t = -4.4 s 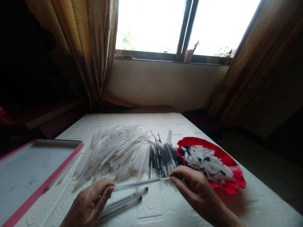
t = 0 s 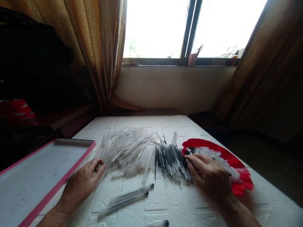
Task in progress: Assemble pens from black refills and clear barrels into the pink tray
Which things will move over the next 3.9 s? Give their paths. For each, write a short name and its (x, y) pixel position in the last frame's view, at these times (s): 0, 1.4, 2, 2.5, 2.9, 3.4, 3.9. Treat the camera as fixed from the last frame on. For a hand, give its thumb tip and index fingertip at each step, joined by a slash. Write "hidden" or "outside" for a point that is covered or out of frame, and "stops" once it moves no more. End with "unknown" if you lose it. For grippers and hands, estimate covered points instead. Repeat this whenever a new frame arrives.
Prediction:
clear pen with black end: (132, 194) (139, 189) (140, 189) (140, 186) stops
left hand: (104, 164)/(102, 167) (123, 193)/(126, 186) (120, 190)/(120, 197) (119, 187)/(121, 184) (119, 187)/(121, 181) (120, 187)/(123, 176) (120, 189)/(123, 179)
right hand: (189, 160)/(186, 157) (161, 187)/(163, 199) (162, 189)/(157, 188) (163, 187)/(159, 189) (164, 187)/(161, 190) (165, 184)/(161, 188) (165, 184)/(162, 188)

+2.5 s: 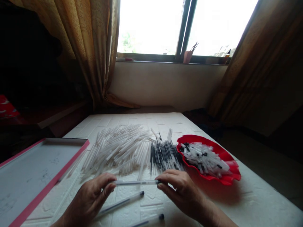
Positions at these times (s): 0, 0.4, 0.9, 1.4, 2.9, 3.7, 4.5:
clear pen with black end: (136, 183) (136, 182) (135, 181) (135, 182) (137, 181) (118, 166) (136, 188)
left hand: (114, 185)/(116, 182) (114, 185)/(117, 180) (115, 185)/(118, 174) (115, 187)/(118, 178) (116, 187)/(120, 183) (106, 173)/(108, 171) (121, 193)/(123, 187)
right hand: (159, 183)/(155, 185) (160, 182)/(156, 185) (160, 180)/(157, 183) (160, 179)/(157, 184) (162, 181)/(159, 182) (182, 162)/(182, 170) (152, 189)/(154, 192)

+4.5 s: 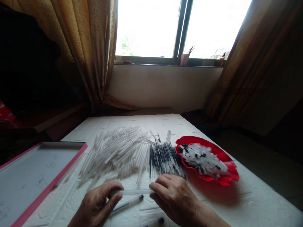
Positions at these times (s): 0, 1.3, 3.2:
clear pen with black end: (135, 192) (118, 191) hidden
clear pen with black end: (121, 206) (121, 206) (132, 205)
left hand: (120, 197)/(122, 191) (114, 196)/(114, 199) unknown
right hand: (151, 193)/(153, 195) (152, 183)/(157, 190) (148, 201)/(145, 200)

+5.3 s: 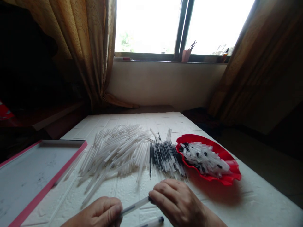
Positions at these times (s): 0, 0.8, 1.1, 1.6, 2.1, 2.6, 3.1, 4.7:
clear pen with black end: (132, 207) (111, 190) (113, 183) (113, 188) (114, 182) (112, 189) (111, 183) hidden
left hand: (127, 205)/outside (114, 183)/(118, 187) (113, 182)/(119, 178) (115, 189)/(120, 186) (119, 181)/(120, 180) (114, 193)/(119, 189) (113, 182)/(119, 179) unknown
right hand: (157, 199)/(149, 200) (201, 152)/(200, 151) (182, 161)/(176, 161) (127, 209)/(122, 222) (137, 188)/(133, 198) (129, 211)/(127, 226) (125, 199)/(120, 218) (197, 162)/(202, 167)

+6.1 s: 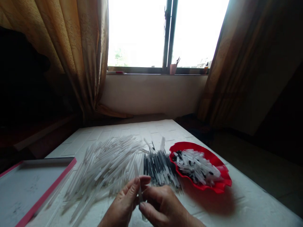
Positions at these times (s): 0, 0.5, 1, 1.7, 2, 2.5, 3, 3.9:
clear pen with black end: hidden hidden hidden (138, 226) (137, 223) (139, 214) (136, 190) (135, 186)
left hand: (137, 181)/(147, 182) outside unknown
right hand: (142, 210)/(146, 216) (154, 171)/(151, 180) (153, 178)/(152, 185) (175, 149)/(171, 152) (156, 156)/(147, 153) (150, 191)/(156, 207) (148, 181)/(157, 193) (149, 176)/(153, 190)

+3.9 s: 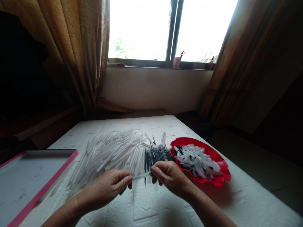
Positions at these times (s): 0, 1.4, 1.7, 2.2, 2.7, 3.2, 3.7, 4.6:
clear pen with black end: (136, 177) (131, 178) (136, 181) (135, 175) (133, 174) (139, 175) (142, 179) (133, 163)
left hand: (134, 176)/(126, 191) (135, 176)/(128, 190) (137, 183)/(133, 191) (133, 186)/(136, 175) (137, 171)/(137, 181) (142, 179)/(142, 186) (145, 177)/(136, 191) (138, 150)/(138, 155)
right hand: (150, 168)/(153, 182) (163, 164)/(162, 165) (184, 147)/(183, 143) (152, 181)/(152, 188) (144, 183)/(143, 184) (147, 163)/(146, 173) (160, 155)/(158, 166) (171, 149)/(169, 143)

